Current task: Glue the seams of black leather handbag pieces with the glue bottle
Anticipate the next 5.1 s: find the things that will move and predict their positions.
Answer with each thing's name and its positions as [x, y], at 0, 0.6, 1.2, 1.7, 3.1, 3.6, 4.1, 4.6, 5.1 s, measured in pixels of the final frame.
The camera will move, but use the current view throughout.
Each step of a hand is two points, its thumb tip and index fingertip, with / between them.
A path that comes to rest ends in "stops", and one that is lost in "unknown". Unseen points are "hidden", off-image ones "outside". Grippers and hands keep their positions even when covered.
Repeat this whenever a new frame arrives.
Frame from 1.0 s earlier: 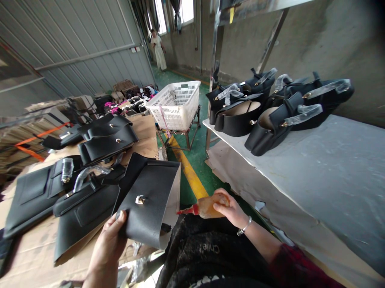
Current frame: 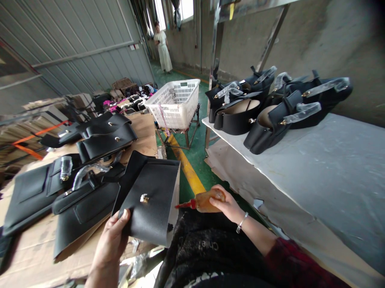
glue bottle with red nozzle: [205, 202] [208, 217] [212, 214] [224, 206] [216, 212] [206, 210] [207, 216] stops
black leather handbag piece with gold clasp: [150, 199] [151, 201] [150, 200] [135, 195] [123, 217] [126, 221] [127, 219] [127, 216] [129, 215]
left hand: [129, 210]/[131, 210] [132, 212]/[133, 215] [135, 207]/[138, 208] [97, 189]/[123, 189] [121, 249]/[113, 239] [125, 245]/[123, 232] unknown
right hand: [209, 199]/[212, 193] [214, 213]/[215, 206] [219, 210]/[217, 205] [230, 204]/[225, 199] [223, 211]/[224, 204] [211, 209]/[214, 203] [212, 216]/[214, 208] [214, 215]/[216, 211] [214, 216]/[217, 213]

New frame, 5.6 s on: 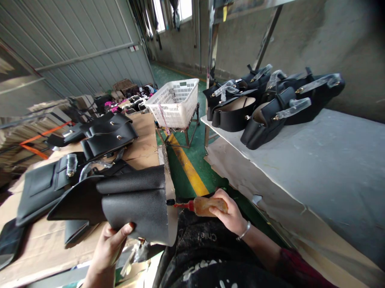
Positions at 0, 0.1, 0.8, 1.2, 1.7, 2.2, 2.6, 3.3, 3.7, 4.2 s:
glue bottle with red nozzle: [205, 206] [204, 203] [202, 200] [203, 198] [201, 193] [202, 199] [205, 206] [204, 214] [206, 226] [206, 223]
black leather handbag piece with gold clasp: [131, 203] [131, 202] [130, 203] [131, 203] [131, 206] [133, 212] [132, 214] [133, 211] stops
left hand: [133, 223]/[131, 220] [133, 222]/[132, 219] [130, 223]/[127, 207] [131, 223]/[132, 211] [130, 225]/[132, 216] [127, 234]/[127, 217] [127, 236]/[122, 233] [132, 236]/[125, 219] [132, 236]/[127, 216] [133, 236]/[123, 232]
right hand: [209, 206]/[213, 204] [210, 204]/[213, 201] [207, 200]/[210, 196] [208, 198]/[211, 193] [205, 193]/[208, 188] [206, 200]/[209, 193] [209, 207]/[212, 199] [209, 210]/[210, 205] [212, 222]/[211, 215] [211, 221]/[213, 214]

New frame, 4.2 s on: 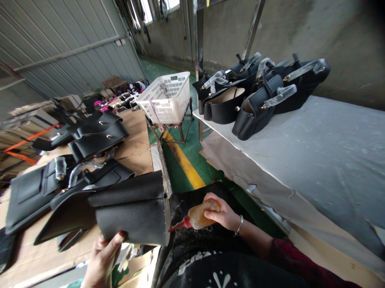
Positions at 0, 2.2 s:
black leather handbag piece with gold clasp: [126, 210] [360, 174]
left hand: [127, 234]/[116, 231] [359, 119]/[326, 114]

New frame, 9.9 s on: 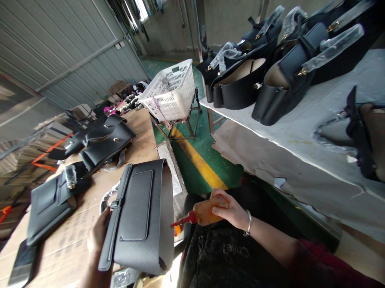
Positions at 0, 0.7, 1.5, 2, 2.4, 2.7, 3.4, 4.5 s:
glue bottle with red nozzle: [206, 212] [211, 227] [213, 230] [225, 218] [233, 208] [223, 200] [210, 193] [214, 193]
black leather handbag piece with back pocket: [140, 212] [144, 208] [143, 211] [142, 214] [139, 192] [142, 201] [145, 201] [148, 200]
left hand: [112, 212]/[106, 210] [110, 207]/[115, 215] unknown
right hand: [211, 210]/[212, 202] [216, 226]/[216, 217] [218, 230]/[219, 219] [235, 214]/[231, 207] [242, 207]/[241, 200] [230, 198]/[231, 190] [215, 190]/[216, 184] [219, 190]/[220, 184]

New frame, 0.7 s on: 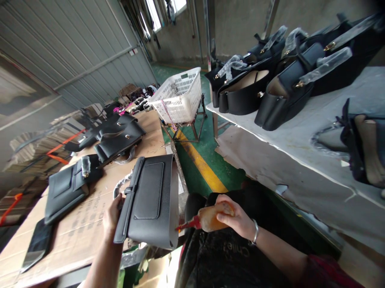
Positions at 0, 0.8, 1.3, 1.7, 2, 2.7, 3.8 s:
glue bottle with red nozzle: [212, 218] [213, 221] [225, 209] [233, 201] [224, 194] [212, 187] [216, 188]
black leather handbag piece with back pocket: [150, 198] [150, 200] [149, 201] [148, 181] [150, 190] [153, 190] [155, 190]
right hand: [216, 216]/[217, 209] [219, 219]/[220, 212] [234, 205]/[232, 201] [241, 200]/[241, 195] [231, 192]/[232, 186] [217, 184]/[218, 181] [221, 185]/[222, 181]

